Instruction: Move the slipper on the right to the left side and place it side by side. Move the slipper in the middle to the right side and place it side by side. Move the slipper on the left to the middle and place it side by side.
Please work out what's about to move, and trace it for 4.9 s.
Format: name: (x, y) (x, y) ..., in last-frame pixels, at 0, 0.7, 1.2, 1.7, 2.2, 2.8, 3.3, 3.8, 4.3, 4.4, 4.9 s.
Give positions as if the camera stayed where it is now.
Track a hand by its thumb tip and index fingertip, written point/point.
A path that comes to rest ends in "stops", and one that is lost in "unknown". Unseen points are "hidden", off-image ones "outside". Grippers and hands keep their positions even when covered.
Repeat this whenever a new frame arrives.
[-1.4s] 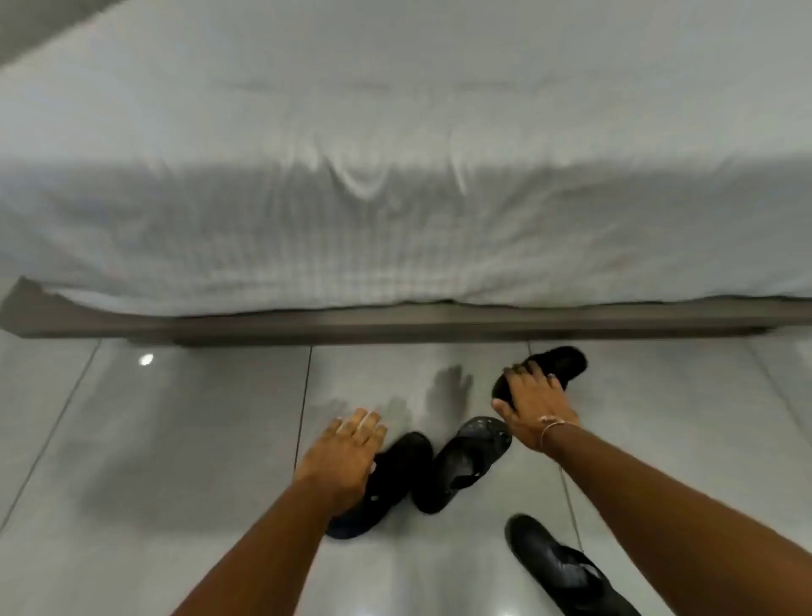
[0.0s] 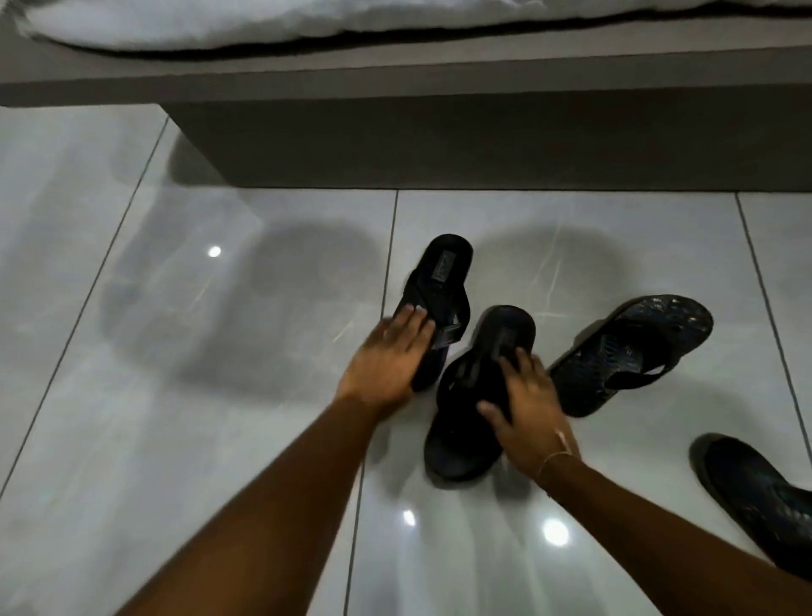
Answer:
black slipper with heel label: (434, 309) (366, 416) (373, 407) (373, 407) (373, 407) (373, 407) (373, 407) (373, 407) (373, 407) (373, 413) (299, 449)
black slipper with heel label: (478, 394) (442, 405) (453, 396) (453, 396) (453, 396) (453, 396) (453, 396) (453, 396) (453, 396) (453, 396) (369, 438)
black patterned flip-flop: (631, 353) (631, 353) (636, 347) (736, 409) (701, 467) (728, 485) outside outside outside stops
black patterned flip-flop: (765, 504) (765, 504) outside (711, 473) (767, 450) outside outside outside outside stops
left hand: (409, 364)/(429, 312) (374, 474)/(367, 415) (614, 403)/(624, 357) (695, 418)/(727, 392) (679, 485)/(663, 407) (715, 527)/(727, 430) outside outside (482, 467)/(484, 379) (395, 445)/(387, 358) (269, 499)/(293, 413)
right hand: (485, 398)/(505, 350) (449, 455)/(444, 378) (772, 535)/(791, 478) (700, 472)/(684, 451) (801, 488)/(784, 459) outside/(801, 474) outside outside (624, 494)/(641, 429) (512, 467)/(532, 395) (374, 512)/(366, 428)

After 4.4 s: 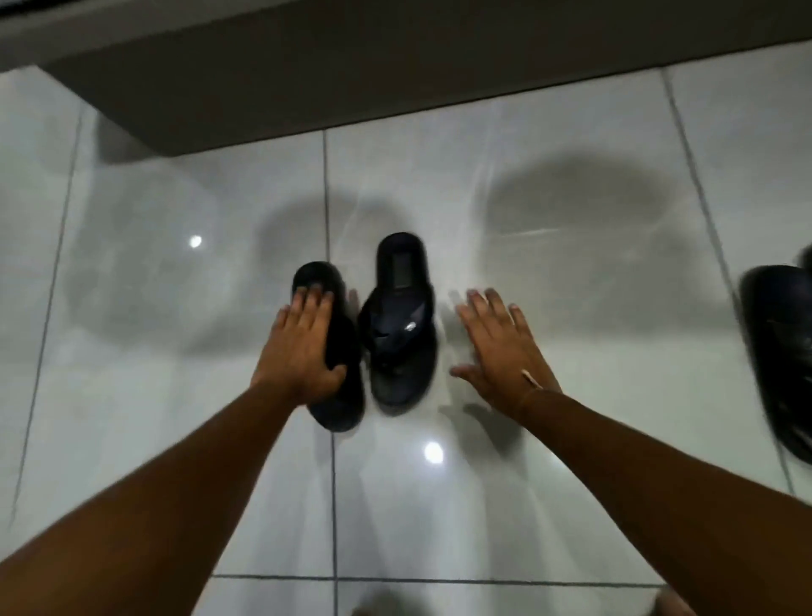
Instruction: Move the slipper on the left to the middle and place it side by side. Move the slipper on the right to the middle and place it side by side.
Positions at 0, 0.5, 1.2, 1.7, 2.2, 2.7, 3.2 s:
black slipper with heel label: (327, 345) (271, 391) (234, 410) (217, 413) (233, 408) hidden hidden
black slipper with heel label: (400, 323) (328, 368) (286, 405) (268, 411) (305, 403) hidden hidden
black patterned flip-flop: (784, 359) (784, 359) (784, 359) (784, 359) (784, 359) outside outside
black patterned flip-flop: (807, 260) (807, 260) (807, 260) (807, 260) (807, 260) outside outside
left hand: (344, 366)/(324, 289) (249, 436)/(256, 359) (227, 454)/(231, 376) (218, 452)/(224, 375) (595, 444)/(567, 348) outside outside
right hand: (452, 367)/(462, 299) (344, 432)/(325, 361) (312, 465)/(294, 395) (300, 463)/(280, 392) (743, 414)/(732, 328) outside outside

